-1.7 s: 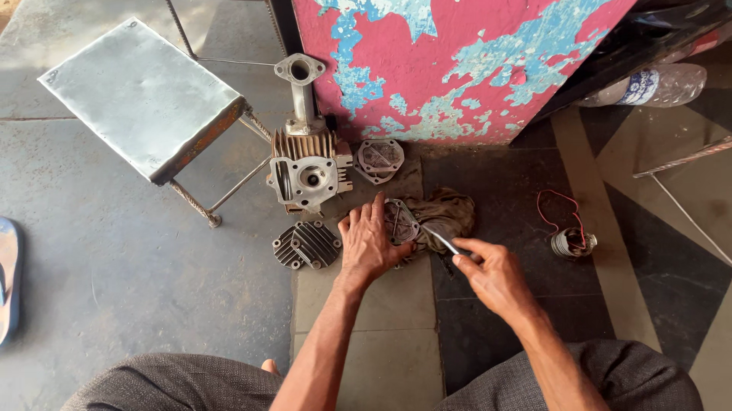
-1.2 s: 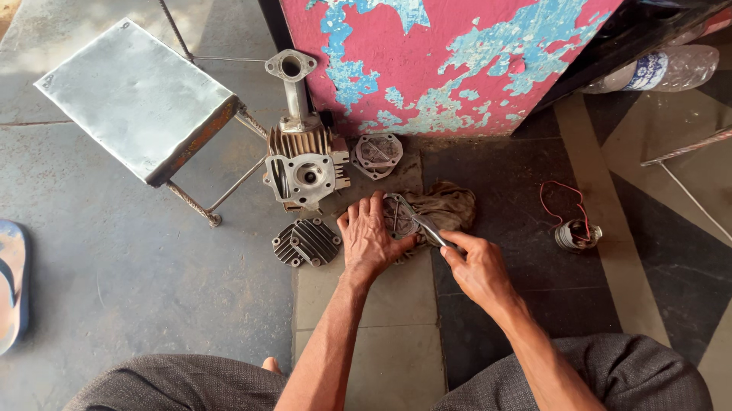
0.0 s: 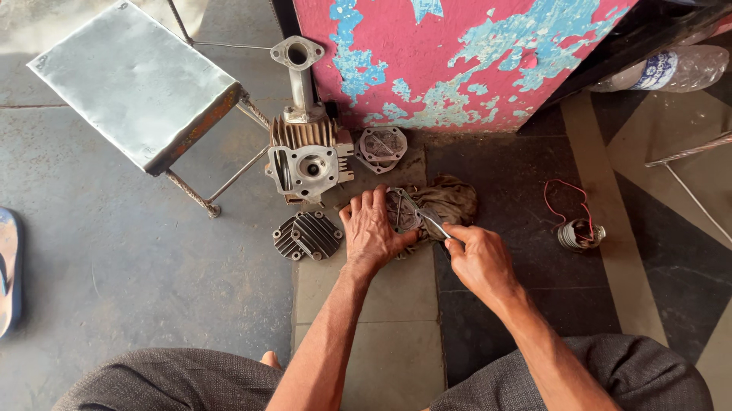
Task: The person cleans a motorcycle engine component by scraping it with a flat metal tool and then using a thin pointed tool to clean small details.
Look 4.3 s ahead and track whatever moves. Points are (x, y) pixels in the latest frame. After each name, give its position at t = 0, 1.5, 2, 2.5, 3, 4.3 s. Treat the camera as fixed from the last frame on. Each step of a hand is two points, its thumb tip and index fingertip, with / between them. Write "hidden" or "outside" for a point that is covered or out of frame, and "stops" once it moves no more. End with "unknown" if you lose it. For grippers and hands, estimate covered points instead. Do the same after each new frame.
flat metal scraper: (437, 227) (443, 189) (438, 228) (432, 224) (432, 224) (431, 218)
right hand: (449, 241)/(447, 225) (447, 210)/(448, 194) (449, 241)/(449, 225) (448, 240)/(444, 225) (444, 237)/(441, 218) (447, 233)/(440, 219)

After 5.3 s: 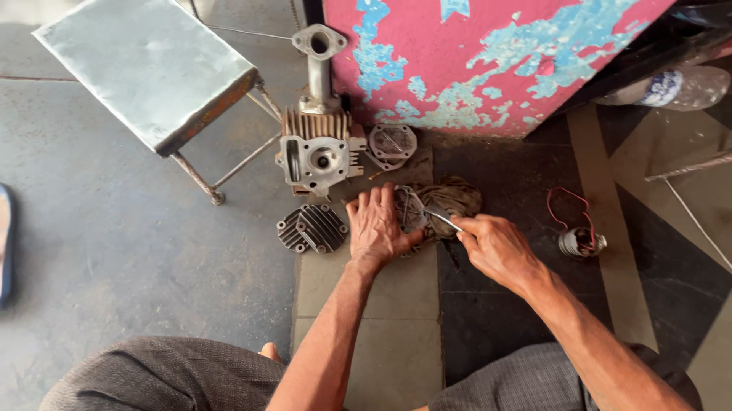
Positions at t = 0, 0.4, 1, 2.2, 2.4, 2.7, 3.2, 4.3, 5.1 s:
flat metal scraper: (446, 220) (443, 219) (443, 222) (471, 177) (489, 189) (468, 206) (444, 236) (439, 228) (428, 220)
dirty brown rag: (453, 202) (453, 202) (453, 202) (450, 221) (461, 214) stops
left hand: (421, 235)/(391, 183) (417, 233)/(387, 182) (418, 234)/(386, 183) (406, 245)/(399, 183) (414, 248)/(395, 176) (423, 244)/(394, 179) (421, 242)/(393, 182) (418, 237)/(388, 179) (416, 239)/(387, 182)
right hand: (462, 234)/(455, 219) (458, 231)/(452, 214) (458, 236)/(451, 217) (467, 192)/(460, 188) (485, 209)/(481, 202) (469, 233)/(473, 208) (449, 247)/(451, 230) (453, 246)/(447, 230) (441, 238)/(438, 221)

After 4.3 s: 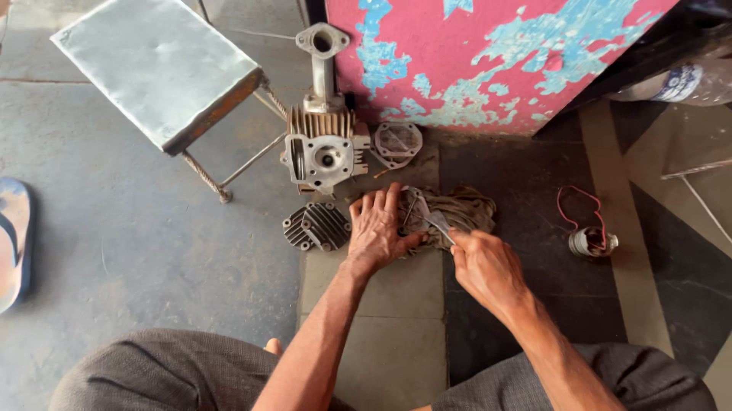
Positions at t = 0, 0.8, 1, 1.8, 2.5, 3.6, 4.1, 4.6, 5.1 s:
flat metal scraper: (443, 228) (432, 220) (428, 215) (426, 200) (459, 220) (464, 220) (456, 237) (448, 237) (443, 228)
right hand: (457, 246)/(452, 230) (445, 239)/(442, 221) (441, 230)/(439, 215) (432, 214)/(429, 201) (460, 238)/(465, 221) (467, 240)/(472, 220) (460, 261)/(463, 243) (452, 253)/(455, 234) (455, 249)/(453, 235)

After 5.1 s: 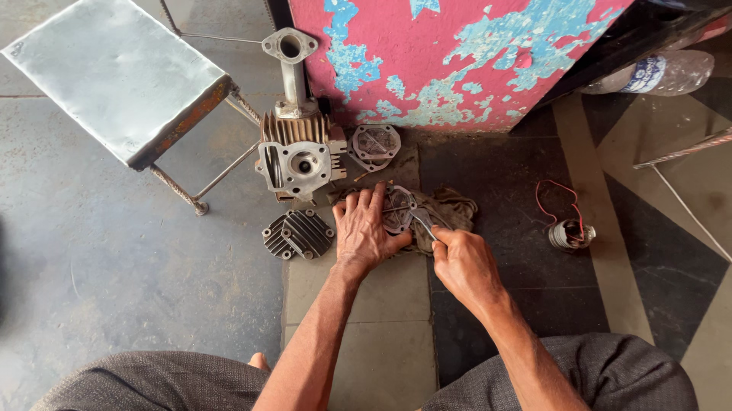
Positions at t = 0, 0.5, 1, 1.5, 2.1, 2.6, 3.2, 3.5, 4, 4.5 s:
flat metal scraper: (427, 227) (423, 228) (421, 227) (422, 223) (415, 216) (443, 229) (419, 219) stops
right hand: (439, 247)/(437, 233) (433, 245)/(432, 231) (430, 242)/(430, 229) (434, 239)/(432, 225) (423, 230)/(426, 222) (446, 245)/(448, 228) (431, 234)/(434, 225) (431, 232)/(432, 232) (430, 230)/(431, 230) (430, 226)/(436, 238)

